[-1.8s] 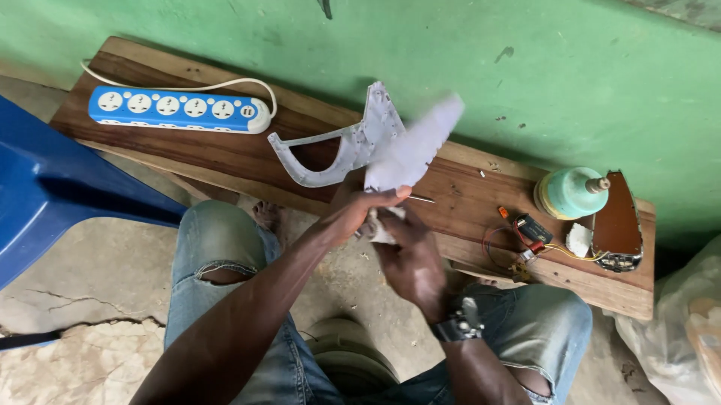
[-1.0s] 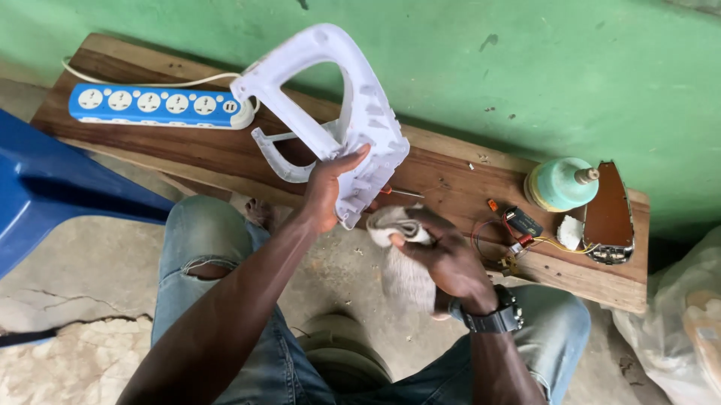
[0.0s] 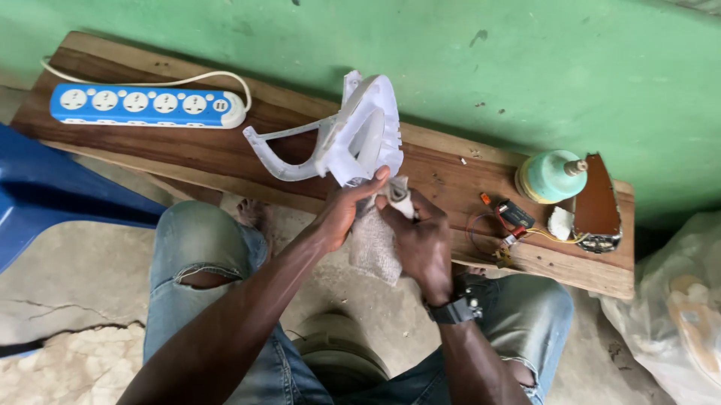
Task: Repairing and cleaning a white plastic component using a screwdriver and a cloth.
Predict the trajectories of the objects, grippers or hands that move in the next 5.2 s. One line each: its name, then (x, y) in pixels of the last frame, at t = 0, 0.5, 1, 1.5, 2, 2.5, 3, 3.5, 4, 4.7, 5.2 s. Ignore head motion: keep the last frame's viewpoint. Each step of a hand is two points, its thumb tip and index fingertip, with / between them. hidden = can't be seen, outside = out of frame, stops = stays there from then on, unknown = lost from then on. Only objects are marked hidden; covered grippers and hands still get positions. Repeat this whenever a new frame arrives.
white plastic iron handle housing with ribbed edge: (364, 137) (342, 131) (324, 132) (293, 124) (311, 132) (313, 131) (311, 130) (344, 128) (342, 124) (311, 109) (361, 136)
grey-white cloth: (379, 234) (402, 217) (391, 212) (417, 201) (470, 188) (426, 203) (460, 193) (435, 201) (432, 213) (403, 235) (433, 216)
left hand: (382, 179)/(391, 182) (368, 164)/(368, 155) (357, 174)/(368, 168) (337, 160)/(346, 153) (349, 169)/(358, 168) (354, 169)/(361, 168) (345, 156)/(359, 162) (362, 164)/(366, 163) (353, 173)/(357, 164) (338, 153)/(347, 151) (366, 179)/(372, 175)
right hand: (387, 203)/(396, 197) (396, 203)/(409, 200) (402, 203)/(404, 186) (430, 198)/(446, 199) (484, 178)/(490, 170) (440, 193)/(443, 184) (519, 169)/(512, 171) (368, 211)/(357, 189) (357, 221)/(347, 203) (402, 219)/(388, 200) (365, 213)/(354, 192)

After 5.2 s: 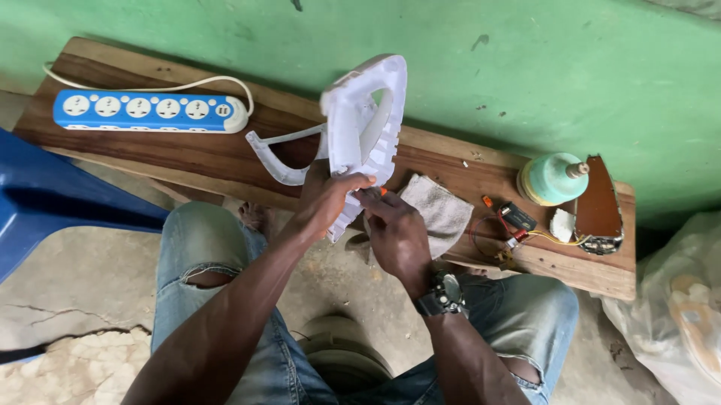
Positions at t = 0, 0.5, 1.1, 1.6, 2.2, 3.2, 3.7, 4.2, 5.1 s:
white plastic iron handle housing with ribbed edge: (364, 137) (338, 125) (340, 126) (323, 118) (335, 130) (373, 151) (374, 146) (378, 152) (371, 153)
grey-white cloth: (435, 216) (427, 218) (391, 234) (392, 225) (427, 213) (436, 222) (436, 223) stops
left hand: (369, 179)/(374, 176) (353, 169)/(356, 163) (354, 171)/(356, 158) (350, 160)/(359, 156) (355, 170)/(365, 171) (369, 178)/(370, 186) (370, 177)/(372, 187) (373, 180)/(371, 184) (367, 179)/(368, 183)
right hand: (368, 213)/(356, 192) (352, 219)/(335, 200) (377, 212)/(365, 201) (414, 194)/(415, 180) (376, 209)/(369, 190) (369, 206)/(371, 198) (372, 208)/(370, 198) (388, 210)/(384, 189) (379, 201)/(379, 190)

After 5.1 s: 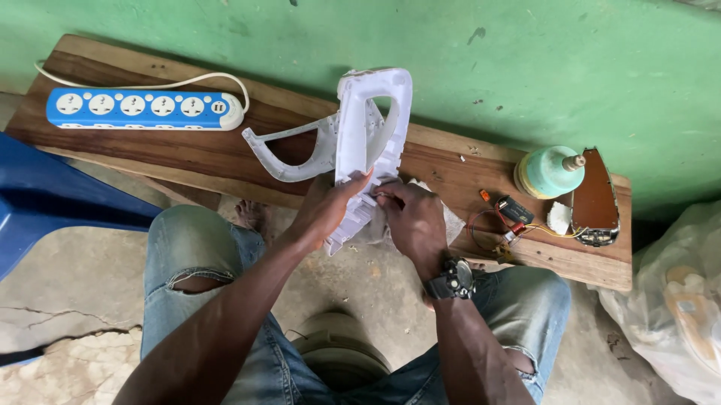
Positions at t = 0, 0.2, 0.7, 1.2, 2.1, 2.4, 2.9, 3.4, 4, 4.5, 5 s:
white plastic iron handle housing with ribbed edge: (370, 149) (361, 150) (376, 156) (377, 168) (368, 154) (384, 164) (400, 183) (400, 169) (370, 136) (306, 109) (346, 135)
grey-white cloth: (442, 220) (386, 220) (405, 207) (413, 218) (478, 202) (468, 197) (443, 217) (419, 230) (440, 223) (463, 216) (450, 198)
left hand: (366, 175)/(367, 179) (360, 173)/(356, 179) (383, 178)/(391, 188) (376, 189)/(374, 198) (380, 170)/(397, 176) (385, 190)/(376, 196) (373, 220)/(382, 204) (368, 205)/(366, 211) (365, 168)/(361, 183) (324, 135)/(324, 139) (349, 163)/(347, 172)
right hand: (379, 198)/(378, 186) (392, 195)/(391, 187) (397, 186)/(399, 172) (396, 187)/(397, 177) (493, 184)/(492, 157) (485, 177)/(487, 155) (441, 179)/(443, 168) (411, 196)/(408, 189) (456, 192)/(454, 186) (497, 177)/(507, 158) (391, 196)/(398, 161)

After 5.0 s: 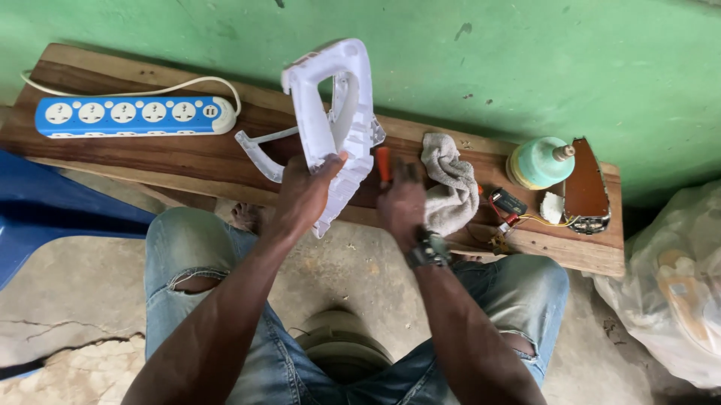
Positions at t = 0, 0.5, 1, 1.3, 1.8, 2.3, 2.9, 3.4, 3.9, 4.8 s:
white plastic iron handle housing with ribbed edge: (338, 129) (379, 163) (390, 167) (392, 169) (395, 174) (394, 173) (394, 170) (394, 167) (393, 167) (386, 160)
orange-handled screwdriver: (383, 169) (455, 156) (511, 161) (502, 157) (483, 156) (491, 158) (487, 161) (504, 163) (506, 161) (478, 165)
left hand: (342, 157)/(340, 167) (368, 185)/(362, 197) (376, 194)/(364, 199) (374, 195)/(361, 205) (370, 201)/(374, 190) (367, 202)/(374, 188) (374, 198)/(365, 202) (377, 198)/(371, 195) (375, 196)/(374, 189) (374, 190)/(370, 187)
right hand: (385, 189)/(391, 154) (449, 167)/(441, 158) (446, 164)/(442, 163) (443, 163)/(437, 162) (443, 162)/(437, 164) (448, 160)/(438, 164) (443, 161)/(435, 165) (452, 159)/(436, 166) (452, 160)/(434, 163) (433, 161)/(418, 168)

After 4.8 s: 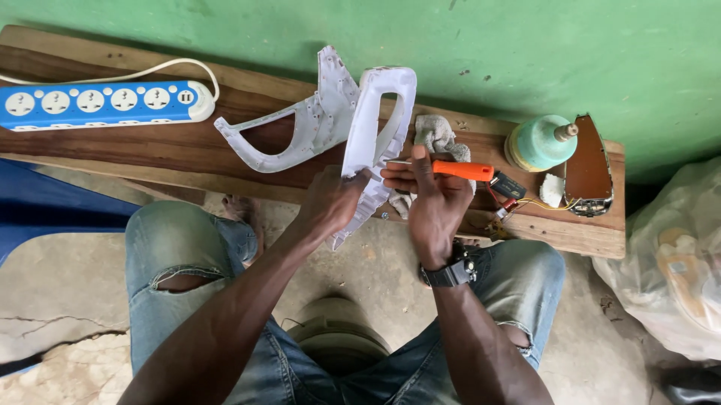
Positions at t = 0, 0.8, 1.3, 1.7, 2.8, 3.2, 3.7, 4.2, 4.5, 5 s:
white plastic iron handle housing with ribbed edge: (375, 146) (385, 149) (381, 150) (379, 155) (387, 160) (386, 161) (384, 157) (383, 158) (379, 157) (376, 155)
orange-handled screwdriver: (446, 168) (430, 176) (464, 168) (463, 164) (462, 168) (464, 169) (456, 166) (458, 164) (454, 163) (443, 172)
left hand: (363, 179)/(359, 176) (366, 185)/(359, 187) (370, 179)/(360, 185) (366, 184)/(359, 188) (366, 189)/(366, 179) (363, 192)/(367, 176) stops
right hand: (422, 149)/(406, 156) (399, 158)/(392, 160) (438, 147)/(437, 138) (434, 143)/(432, 136) (435, 147)/(435, 142) (437, 144)/(436, 141) (426, 145)/(427, 143) (431, 144)/(431, 138) (425, 146)/(427, 138) (415, 145)/(416, 141)

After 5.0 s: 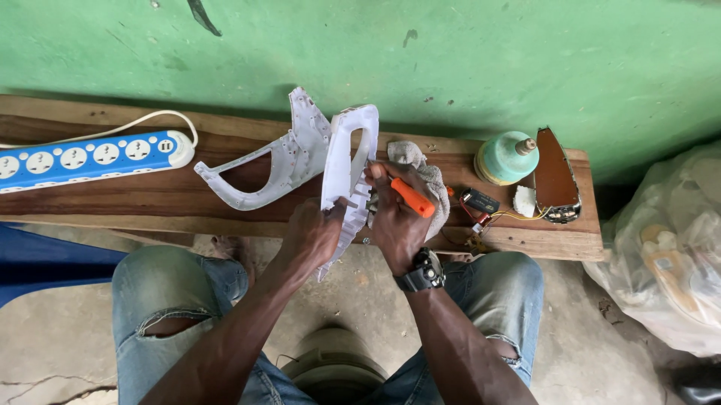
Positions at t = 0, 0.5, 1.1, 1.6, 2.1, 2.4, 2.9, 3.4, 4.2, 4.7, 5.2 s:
orange-handled screwdriver: (404, 191) (417, 184) (421, 180) (421, 180) (421, 183) (416, 180) (427, 187) (419, 190) (420, 192) (418, 192) (412, 197)
left hand: (335, 215)/(337, 199) (338, 205)/(331, 223) (343, 206)/(334, 218) (341, 206)/(335, 219) (339, 214)/(337, 207) (335, 214)/(340, 199) (337, 220)/(341, 203) (338, 217)/(341, 205) (336, 221)/(342, 208) (335, 220)/(341, 205) (341, 225)/(343, 211)
right hand: (375, 170)/(376, 166) (386, 166)/(387, 159) (392, 162)/(391, 151) (388, 162)/(387, 151) (390, 163)/(388, 152) (385, 163)/(385, 153) (395, 164)/(398, 154) (389, 166)/(394, 156) (390, 165)/(395, 155) (389, 166)/(395, 156) (382, 170)/(392, 157)

